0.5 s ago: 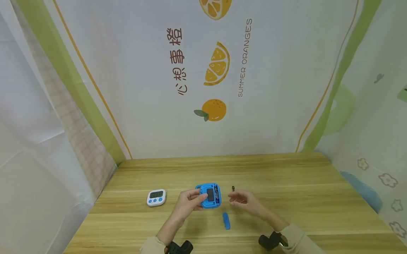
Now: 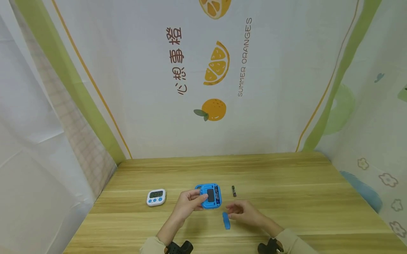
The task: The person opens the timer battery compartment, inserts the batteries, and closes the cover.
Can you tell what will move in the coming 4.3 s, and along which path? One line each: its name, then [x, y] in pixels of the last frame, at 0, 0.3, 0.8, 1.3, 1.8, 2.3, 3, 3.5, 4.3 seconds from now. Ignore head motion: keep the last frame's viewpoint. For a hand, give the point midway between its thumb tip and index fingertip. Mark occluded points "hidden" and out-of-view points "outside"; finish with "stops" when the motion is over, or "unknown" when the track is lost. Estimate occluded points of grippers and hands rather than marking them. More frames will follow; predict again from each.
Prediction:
blue battery cover: [226, 221] [226, 221] [226, 220] [227, 219] [228, 217] [230, 208] [224, 197] [221, 197] [220, 198]
right hand: [224, 213] [223, 217] [222, 221] [222, 220] [224, 215] [226, 202] [220, 191] stops

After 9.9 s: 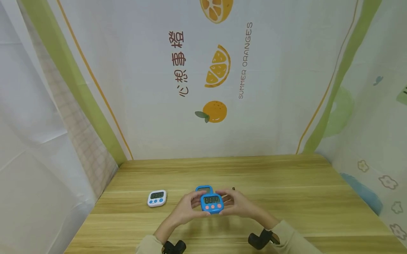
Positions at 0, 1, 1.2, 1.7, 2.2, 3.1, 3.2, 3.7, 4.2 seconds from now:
blue digital timer: [212, 203] [191, 197] [185, 193] [180, 190] [179, 192] stops
left hand: [205, 202] [185, 199] [180, 195] [174, 192] [173, 194] [173, 194] [172, 193] [179, 184] [194, 187]
right hand: [214, 203] [193, 199] [188, 195] [182, 192] [181, 194] [183, 190] [184, 188] [194, 179] [208, 183]

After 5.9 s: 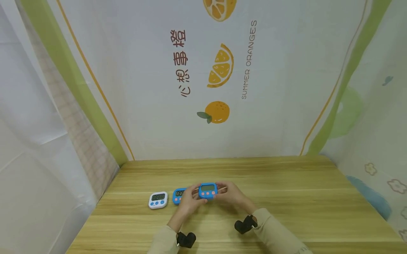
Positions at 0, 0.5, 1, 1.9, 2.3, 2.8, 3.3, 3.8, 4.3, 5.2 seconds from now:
blue digital timer: [208, 190] [212, 184] [214, 186] [212, 185] [214, 190] [215, 183] [217, 185] [217, 191] [219, 196] [219, 195]
blue battery cover: hidden hidden hidden [213, 179] [215, 183] [218, 176] [221, 178] [223, 189] [225, 194] [225, 195]
left hand: [201, 192] [203, 185] [205, 186] [203, 185] [203, 188] [207, 185] [209, 185] [211, 186] [213, 190] [214, 189]
right hand: [211, 191] [216, 183] [219, 185] [219, 187] [218, 190] [219, 185] [217, 190] [217, 195] [220, 193] [220, 191]

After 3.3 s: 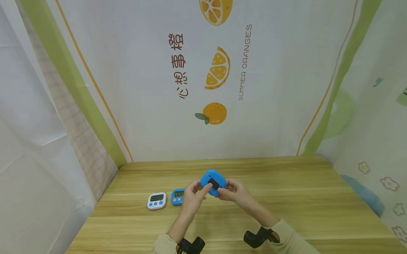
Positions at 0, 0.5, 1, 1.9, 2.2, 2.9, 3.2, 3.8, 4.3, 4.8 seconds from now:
blue digital timer: [214, 183] [214, 189] [216, 193] [216, 193] [217, 194] [216, 197] [215, 197] [210, 194] stops
blue battery cover: [219, 178] [221, 188] [223, 193] [223, 194] [224, 194] [225, 198] [225, 198] [232, 203] [232, 219] [231, 222]
left hand: [207, 184] [209, 186] [211, 189] [211, 188] [212, 190] [212, 192] [210, 192] [203, 189] stops
right hand: [215, 189] [215, 194] [218, 192] [218, 190] [219, 192] [220, 194] [220, 193] [228, 201] [228, 216] [227, 218]

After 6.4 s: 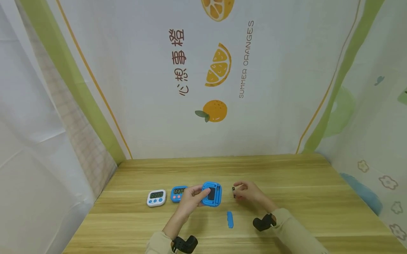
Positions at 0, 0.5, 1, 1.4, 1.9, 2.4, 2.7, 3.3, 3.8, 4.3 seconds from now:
black AAA battery: [234, 192] [234, 192] [234, 192] [234, 192] [231, 189] [223, 190] [218, 194] stops
right hand: [231, 189] [231, 191] [231, 193] [231, 193] [228, 190] [219, 191] [215, 195] [212, 195] [214, 199] [214, 193]

